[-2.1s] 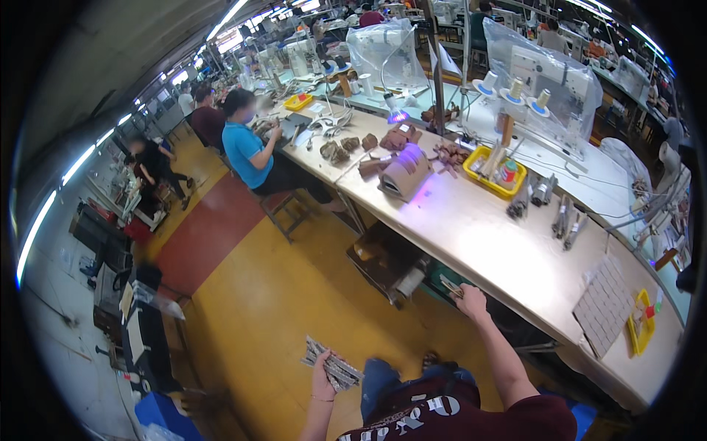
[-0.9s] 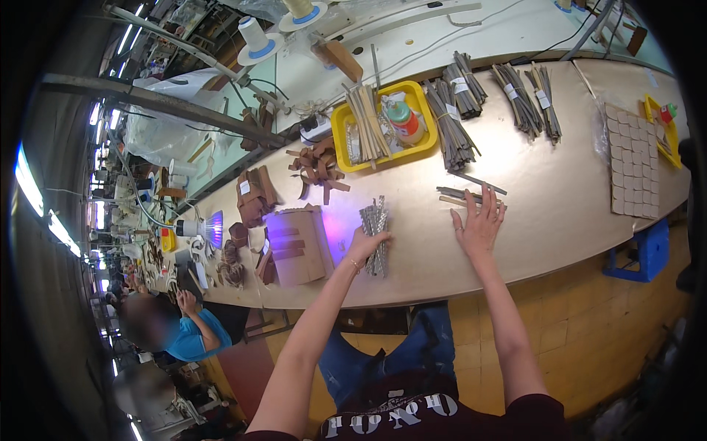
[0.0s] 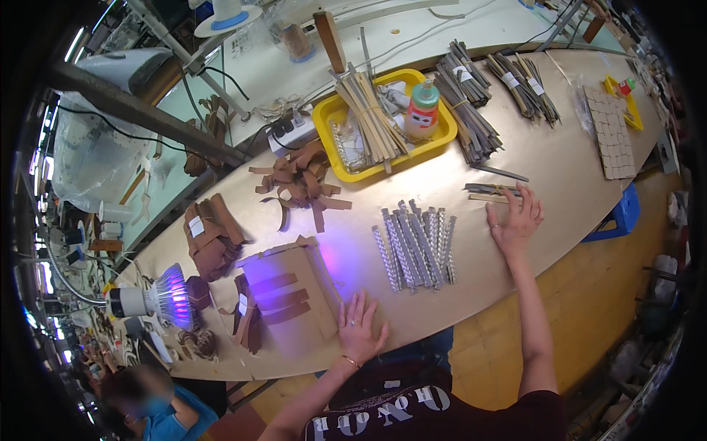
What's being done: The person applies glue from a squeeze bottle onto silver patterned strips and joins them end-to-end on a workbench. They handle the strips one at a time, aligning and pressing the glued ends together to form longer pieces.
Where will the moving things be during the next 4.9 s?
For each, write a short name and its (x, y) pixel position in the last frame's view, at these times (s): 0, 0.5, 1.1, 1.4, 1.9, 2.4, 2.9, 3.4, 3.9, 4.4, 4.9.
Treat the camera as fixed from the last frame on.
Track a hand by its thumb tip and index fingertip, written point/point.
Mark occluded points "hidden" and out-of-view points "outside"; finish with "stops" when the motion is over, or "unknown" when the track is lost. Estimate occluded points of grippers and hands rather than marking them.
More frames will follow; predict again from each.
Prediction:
bunch of thin pointed hand tools: (493, 190) (476, 222) stops
glue squeeze bottle with red label: (421, 112) (421, 112) (421, 112) (421, 112) (421, 112) (421, 112) (421, 112) (421, 112) (428, 102) (476, 113) (496, 302)
silver patterned strip: hidden hidden hidden hidden hidden (369, 267) (252, 253) (313, 299) (273, 266) (342, 337) (413, 301)
left hand: (385, 324)/(374, 300) (395, 315)/(390, 294) (398, 308)/(393, 286) (394, 311)/(390, 290) (420, 291)/(420, 273) (376, 271)/(373, 257) (225, 277)/(226, 262) (271, 309)/(275, 292) (241, 282)/(245, 267) (330, 352)/(327, 339) (383, 338)/(394, 326)
right hand: (492, 206)/(507, 189) (508, 215)/(513, 208) (507, 215)/(511, 211) (505, 218)/(510, 212) (473, 183)/(473, 172) (449, 169)/(452, 154) (453, 174)/(455, 160) (433, 128)/(420, 111) (425, 92)/(424, 83) (492, 121)/(497, 88) (489, 311)/(507, 265)

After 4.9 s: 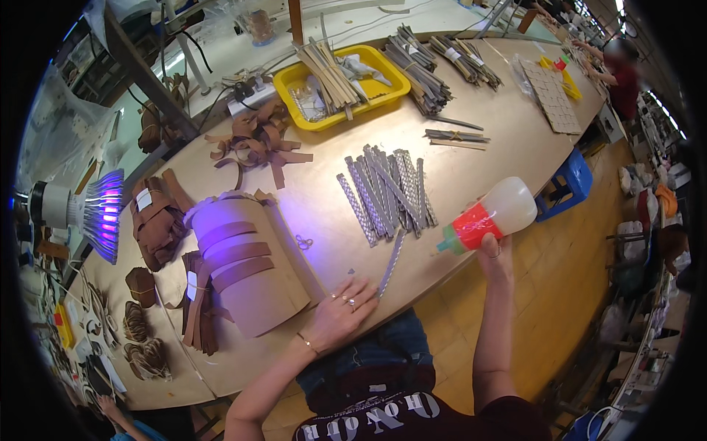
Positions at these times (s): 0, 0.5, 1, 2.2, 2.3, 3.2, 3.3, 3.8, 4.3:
bunch of silver patterned strips: (388, 194) (388, 194) (376, 172) stops
glue squeeze bottle with red label: (489, 217) (455, 237) (441, 178) (471, 204) (471, 204) (486, 202) (487, 201) (480, 207) (467, 220)
silver patterned strip: (391, 262) (399, 255) (417, 249) (409, 262) (409, 262) (415, 256) (416, 256) (408, 263) (404, 267)
left hand: (365, 314)/(375, 296) (379, 306)/(394, 277) (391, 298)/(408, 271) (396, 337)/(389, 303) (396, 337)/(389, 303) (391, 288)/(388, 275) (391, 288)/(387, 275) (383, 297)/(376, 282) (380, 296)/(375, 285)
right hand: (484, 236)/(484, 197) (485, 234)/(428, 221) (466, 173)/(421, 171) (459, 201)/(470, 197) (459, 201)/(470, 197) (485, 194)/(488, 191) (479, 196)/(486, 193) (466, 205)/(476, 199) (451, 219)/(471, 206)

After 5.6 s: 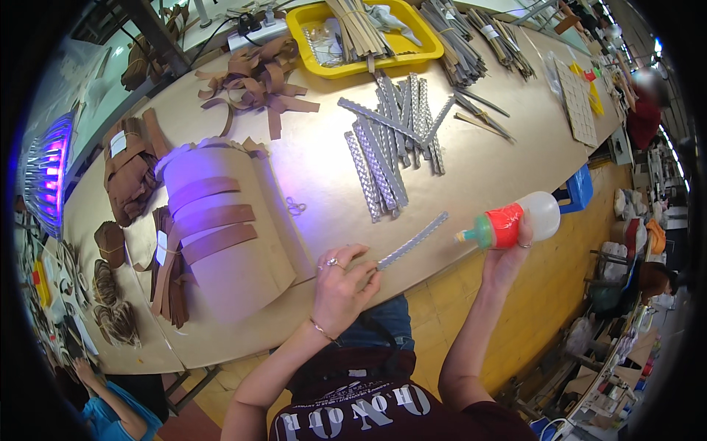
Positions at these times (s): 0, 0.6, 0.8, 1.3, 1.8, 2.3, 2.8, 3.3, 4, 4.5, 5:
glue squeeze bottle with red label: (515, 223) (473, 232) (456, 244) (450, 244) (450, 244) (448, 245) (448, 243) (450, 240) (483, 248) (462, 257) (441, 250)
silver patterned strip: (413, 241) (404, 248) (397, 253) (390, 258) (387, 260) (387, 259) (385, 257) (384, 256) (397, 257) (395, 256) (357, 276)
left hand: (374, 276)/(371, 266) (373, 276)/(370, 267) (374, 276)/(371, 266) (368, 277)/(375, 267) (363, 276)/(372, 266) (363, 277)/(373, 266) (359, 271)/(366, 260) (349, 272)/(355, 254) (362, 274)/(370, 247) (370, 266)/(371, 254) (374, 269)/(373, 257)
right hand: (526, 217)/(520, 204) (444, 227)/(468, 215) (425, 242)/(446, 228) (419, 242)/(439, 228) (413, 242)/(435, 230) (410, 244)/(432, 230) (410, 243)/(431, 230) (413, 238)/(435, 226) (481, 243)/(488, 233) (424, 250)/(443, 240) (426, 251)/(436, 236)

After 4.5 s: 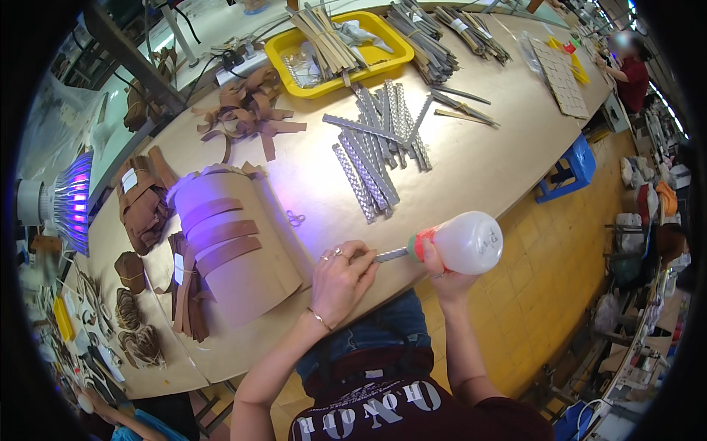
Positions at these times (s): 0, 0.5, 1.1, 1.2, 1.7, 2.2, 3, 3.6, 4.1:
glue squeeze bottle with red label: (457, 245) (440, 242) (486, 224) (479, 224) (472, 226) (472, 212) (470, 212) (482, 205) (479, 206)
silver patterned strip: (394, 254) (360, 277) (320, 303) stops
silver patterned strip: hidden hidden hidden hidden hidden hidden (375, 201) (321, 244) (329, 255)
left hand: (374, 266)/(373, 255) (378, 269)/(376, 258) (310, 332)/(298, 324) (300, 333)/(285, 325) (268, 276)/(258, 278) (350, 257)/(337, 241) (354, 259)/(367, 242) (314, 295)/(294, 281) (315, 281)/(306, 276)
right hand: (420, 243)/(437, 231) (425, 245)/(434, 230) (486, 224)/(502, 207) (476, 225)/(492, 206) (466, 225)/(484, 208) (493, 208)/(469, 186) (494, 209)/(464, 184) (506, 201)/(473, 178) (496, 205)/(477, 182)

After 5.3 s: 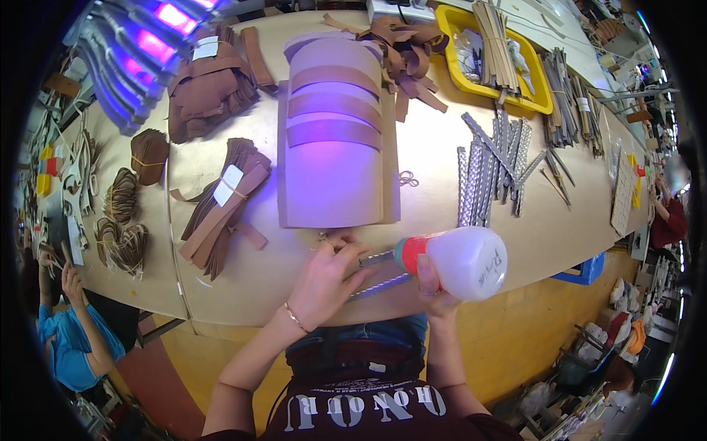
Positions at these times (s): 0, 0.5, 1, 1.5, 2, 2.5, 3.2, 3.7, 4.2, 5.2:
glue squeeze bottle with red label: (453, 261) (423, 275) (506, 260) (530, 255) (524, 258) (523, 255) (521, 262) (521, 262) (528, 255) (526, 258)
silver patterned strip: (379, 258) (393, 254) (407, 249) (348, 257) (310, 264) stops
light grey cloth rag: (521, 66) (521, 66) (521, 66) (521, 66) (521, 66) (521, 66) (521, 68) (520, 47) (479, 208) (445, 228)
left hand: (368, 270)/(363, 255) (359, 274)/(362, 258) (360, 273)/(361, 257) (297, 279)/(296, 265) (355, 279)/(361, 259) (411, 257)/(404, 249) (518, 77)/(515, 65) (521, 40)/(523, 37) (476, 204)/(490, 195) (464, 217)/(464, 214)
right hand: (411, 256)/(425, 242) (374, 273)/(405, 246) (500, 255)/(520, 247) (552, 252)/(524, 228) (547, 258)/(521, 227) (544, 255)/(519, 226) (537, 261)/(522, 231) (537, 262)/(522, 228) (545, 256)/(529, 223) (543, 256)/(527, 230)

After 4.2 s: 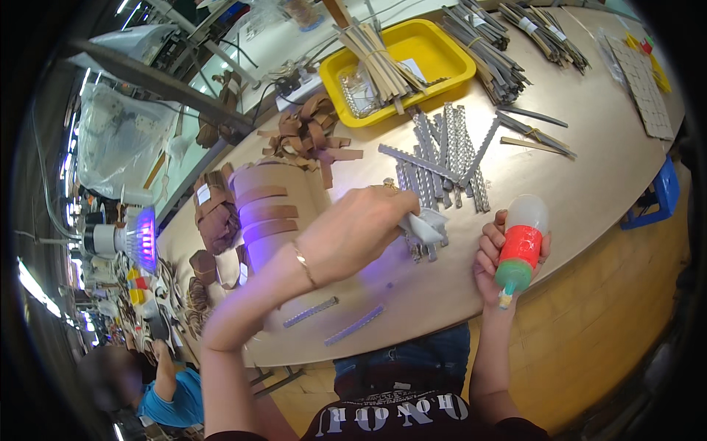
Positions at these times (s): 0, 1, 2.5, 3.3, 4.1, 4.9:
glue squeeze bottle with red label: (521, 246) (523, 248) (530, 250) (550, 275) (484, 255) (440, 264)
silver patterned strip: hidden hidden (404, 253) (396, 260) (388, 279) (391, 277)
silver patterned strip: hidden hidden (438, 295) (476, 294) hidden hidden
light grey cloth rag: (424, 226) (415, 254) (423, 36) stops
left hand: (394, 230)/(407, 215) (397, 245)/(402, 241) (371, 274)/(370, 264) (466, 326)/(480, 294) (422, 308)/(394, 266) (398, 322)/(366, 283)
right hand: (550, 235)/(504, 211) (550, 236)/(507, 219) (558, 239)/(511, 215) (579, 280)/(540, 235) (478, 259)/(506, 227) (407, 261)/(428, 245)

